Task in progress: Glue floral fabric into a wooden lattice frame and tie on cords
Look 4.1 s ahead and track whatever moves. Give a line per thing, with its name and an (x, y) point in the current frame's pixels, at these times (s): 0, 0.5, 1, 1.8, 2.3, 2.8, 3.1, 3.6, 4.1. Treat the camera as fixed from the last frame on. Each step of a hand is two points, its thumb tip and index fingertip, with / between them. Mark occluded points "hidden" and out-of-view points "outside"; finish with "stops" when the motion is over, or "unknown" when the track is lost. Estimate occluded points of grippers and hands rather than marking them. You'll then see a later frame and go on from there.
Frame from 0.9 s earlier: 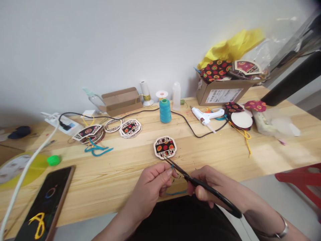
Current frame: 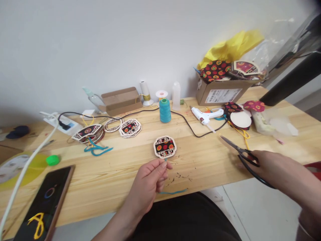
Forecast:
teal cord: (165, 193) (163, 192) (158, 192) (149, 162) (154, 194) (164, 195) stops
left hand: (169, 162)/(171, 168) (161, 158)/(164, 163) (152, 157)/(160, 160) (153, 164)/(159, 163) (155, 159)/(159, 161) (165, 154)/(170, 158) (164, 154)/(173, 156) (167, 152)/(172, 154) (167, 152)/(174, 156)
right hand: (237, 159)/(251, 169) (214, 152)/(210, 151) (169, 164)/(171, 166) outside unknown

